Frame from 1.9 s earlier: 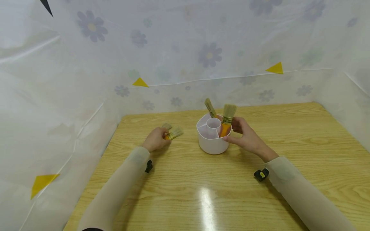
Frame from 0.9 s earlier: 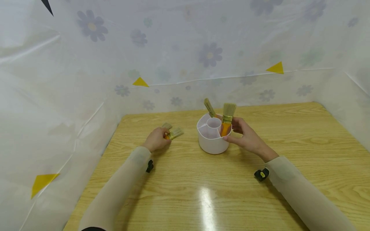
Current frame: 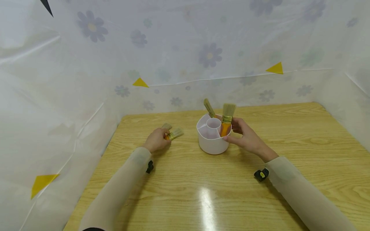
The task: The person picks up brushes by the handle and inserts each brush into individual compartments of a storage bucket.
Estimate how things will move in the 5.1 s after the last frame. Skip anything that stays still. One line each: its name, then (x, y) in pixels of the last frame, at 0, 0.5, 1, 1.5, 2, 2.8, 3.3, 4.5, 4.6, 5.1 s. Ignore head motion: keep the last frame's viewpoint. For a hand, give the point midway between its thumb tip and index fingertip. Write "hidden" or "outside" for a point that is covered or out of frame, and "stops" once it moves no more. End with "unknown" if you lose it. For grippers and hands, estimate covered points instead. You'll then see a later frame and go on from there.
left hand: (172, 137) (173, 137) (173, 137) (173, 138) (173, 138) (173, 136) (173, 135) (176, 135) (177, 135) (180, 134)

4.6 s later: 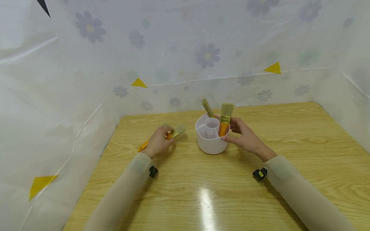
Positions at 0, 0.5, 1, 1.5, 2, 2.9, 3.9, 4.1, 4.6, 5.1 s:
wide orange-handled paintbrush: (170, 135) (172, 135) (174, 135) (176, 135) (176, 134) (179, 131) (184, 128) (185, 127) (188, 126) (191, 124)
left hand: (176, 135) (178, 134) (180, 134) (181, 133) (182, 131) (185, 129) (190, 125) (192, 125) (195, 124) (198, 122)

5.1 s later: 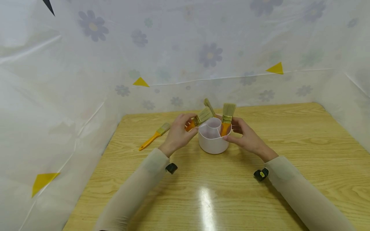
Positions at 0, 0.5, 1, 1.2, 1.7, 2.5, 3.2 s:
wide orange-handled paintbrush: (193, 123) (196, 122) (199, 120) (200, 119) (204, 117) (208, 113) hidden
left hand: (199, 122) (203, 119) (206, 117) (207, 116) (211, 114) (214, 110) unknown

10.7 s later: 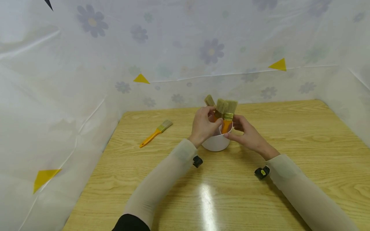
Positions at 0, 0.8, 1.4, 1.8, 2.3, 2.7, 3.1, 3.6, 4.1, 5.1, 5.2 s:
left hand: (221, 113) (219, 114) (213, 115) (211, 116) (205, 118) (201, 119) (197, 121) (191, 123) (186, 123) (175, 122) (175, 123)

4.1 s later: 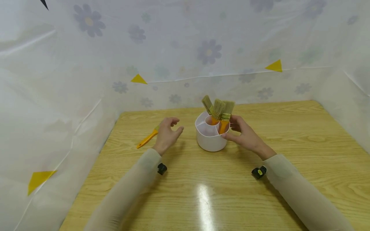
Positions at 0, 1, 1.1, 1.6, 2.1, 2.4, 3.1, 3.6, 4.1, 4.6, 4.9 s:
left hand: (183, 124) (173, 123) (173, 123) (170, 125) (166, 127) (165, 128) (161, 129) stops

